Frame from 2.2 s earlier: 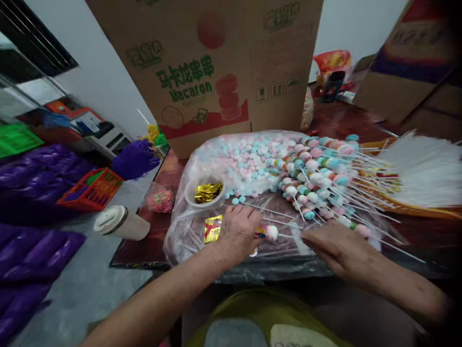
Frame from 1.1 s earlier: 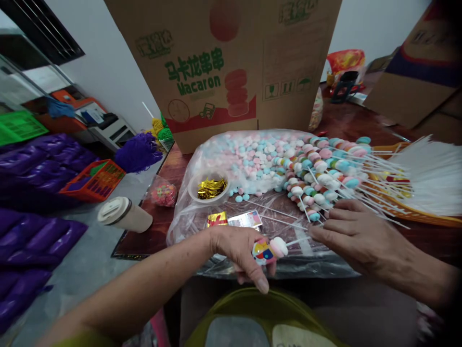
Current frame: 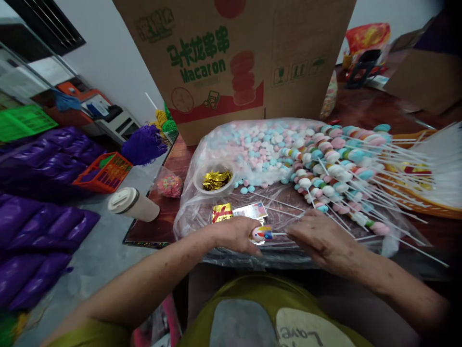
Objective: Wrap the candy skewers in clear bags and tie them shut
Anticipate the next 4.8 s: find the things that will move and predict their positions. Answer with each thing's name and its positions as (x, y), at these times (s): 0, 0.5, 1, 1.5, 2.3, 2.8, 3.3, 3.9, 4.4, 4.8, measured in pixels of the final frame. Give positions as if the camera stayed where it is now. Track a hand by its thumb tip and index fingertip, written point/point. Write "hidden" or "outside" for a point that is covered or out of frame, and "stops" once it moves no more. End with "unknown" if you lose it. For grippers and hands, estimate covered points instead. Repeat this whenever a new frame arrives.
pastel candy skewer: (258, 234) (266, 244) (259, 239) (250, 228) (232, 243) (206, 237) (183, 231) (187, 224) (184, 226) (191, 220)
clear printed candy bag: (258, 234) (266, 244) (258, 241) (250, 230) (231, 249) (205, 241) (182, 233) (188, 227) (184, 229) (191, 223)
left hand: (260, 257)/(258, 243) (281, 255)/(280, 242) (267, 231)/(267, 239) (251, 215)/(252, 221) (244, 227)/(243, 239) (214, 230)/(219, 231) (184, 213)/(191, 218) (187, 208)/(192, 211) (183, 209)/(189, 212) (189, 203)/(196, 204)
right hand: (296, 236)/(296, 246) (282, 240)/(284, 245) (278, 222)/(283, 230) (254, 221)/(256, 218) (250, 209)/(243, 206) (226, 226)/(229, 238) (212, 176)/(215, 173) (213, 177)/(217, 175) unknown

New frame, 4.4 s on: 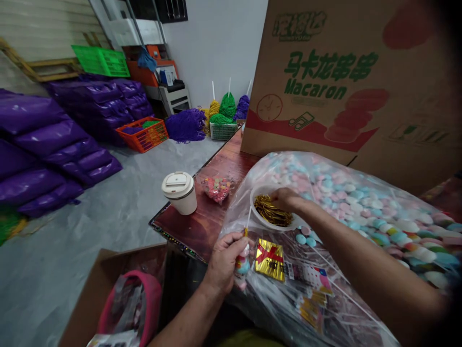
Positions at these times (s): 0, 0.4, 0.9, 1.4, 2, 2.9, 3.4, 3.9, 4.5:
pastel candy skewer: (243, 260) (257, 260) (314, 315) (319, 321) outside (346, 293) hidden hidden hidden
clear printed candy bag: (242, 264) (257, 265) (313, 319) (318, 325) outside (345, 283) hidden hidden hidden
gold twist tie: hidden (282, 202) (327, 277) (334, 284) outside (352, 312) hidden hidden hidden
clear printed candy bag: hidden hidden hidden hidden hidden hidden hidden (332, 277) (370, 328)
left hand: (250, 239)/(249, 242) (265, 237)/(265, 239) (332, 288)/(328, 293) (345, 296)/(335, 299) outside/(367, 345) (365, 321)/(357, 329) unknown

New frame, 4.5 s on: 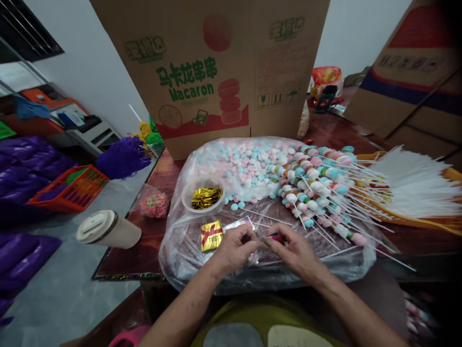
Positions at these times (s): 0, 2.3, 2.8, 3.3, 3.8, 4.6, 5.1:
pink and white candy skewer: hidden (305, 254) (293, 257) (282, 259) (272, 252) (266, 256) (275, 254)
clear printed candy bag: (258, 241) (262, 250) (259, 243) (261, 258) (252, 255) (260, 257) (254, 258)
left hand: (263, 243)/(255, 246) (249, 242)/(250, 237) (253, 239)/(252, 236) (284, 293)/(270, 263) (252, 287)/(251, 264) (273, 281)/(267, 261) (249, 287)/(245, 273)
right hand: (267, 238)/(269, 241) (355, 262)/(338, 256) unknown

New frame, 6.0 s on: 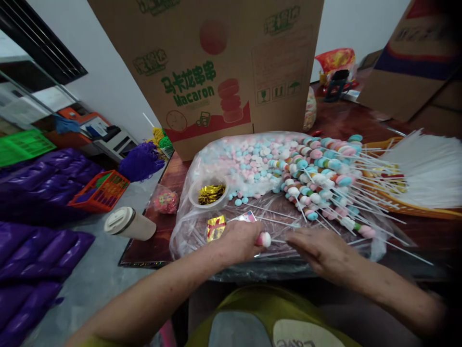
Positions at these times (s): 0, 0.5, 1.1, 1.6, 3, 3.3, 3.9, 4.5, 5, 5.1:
pink and white candy skewer: (261, 239) (255, 240) (259, 231) (261, 242) (272, 250) (270, 247) (266, 240) (254, 231) (250, 236) (249, 242)
clear printed candy bag: (257, 239) (250, 240) (252, 230) (256, 242) (271, 250) (270, 247) (268, 241) (254, 233) (249, 239) (249, 245)
left hand: (261, 246)/(258, 237) (248, 254)/(243, 242) (256, 244)/(237, 235) (264, 255)/(253, 247) (285, 274)/(277, 259) (287, 273)/(286, 249) (276, 236)/(278, 240) (259, 226)/(261, 232) (251, 224)/(255, 221) (255, 231)/(258, 235)
right hand: (296, 246)/(289, 251) (300, 240)/(295, 246) (302, 239)/(309, 250) (314, 246)/(324, 259) (314, 256)/(318, 267) (282, 247)/(286, 254) (281, 235)/(283, 241) (261, 225)/(257, 226) (253, 229)/(256, 233) (252, 230)/(257, 235)

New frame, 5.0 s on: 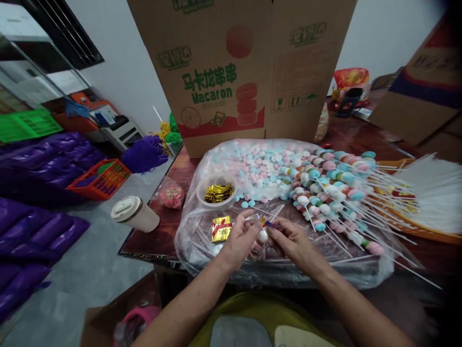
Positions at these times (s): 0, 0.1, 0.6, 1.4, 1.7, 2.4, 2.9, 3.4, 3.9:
pink and white candy skewer: (261, 239) (260, 245) (241, 261) (195, 240) (180, 250) (212, 237) (244, 257) (246, 265) (247, 224)
clear printed candy bag: (260, 242) (259, 248) (239, 266) (194, 244) (179, 254) (212, 240) (243, 262) (246, 270) (248, 220)
gold twist tie: hidden hidden hidden hidden hidden (228, 208) (248, 230) (251, 250) (244, 250)
left hand: (264, 226)/(265, 225) (267, 234)/(268, 239) (259, 246)/(258, 253) (200, 237)/(207, 240) (185, 230)/(191, 238) (218, 210)/(221, 215) (249, 232)/(248, 243) (249, 251)/(257, 236) (211, 205)/(241, 210)
right hand: (265, 232)/(266, 236) (265, 232)/(267, 239) (259, 231)/(262, 239) (206, 205)/(212, 213) (205, 190)/(207, 187) (232, 212)/(232, 211) (246, 231)/(257, 238) (255, 255)/(250, 267) (259, 243)/(258, 251)

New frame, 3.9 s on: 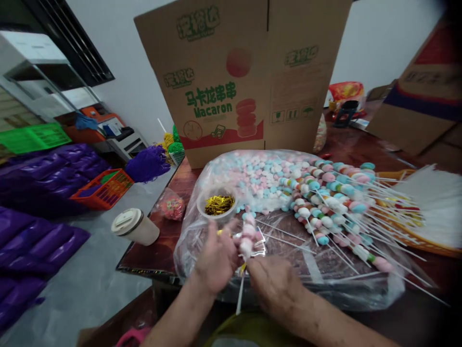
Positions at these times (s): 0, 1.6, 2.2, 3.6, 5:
pink, green and blue candy skewer: hidden hidden hidden (302, 220) (303, 252)
clear printed candy bag: hidden (257, 233) (266, 231) (260, 225) (272, 242)
left hand: (210, 220)/(241, 223) (252, 226)/(257, 229) (262, 227)/(261, 229) (247, 235)/(250, 236) (264, 240)/(262, 246)

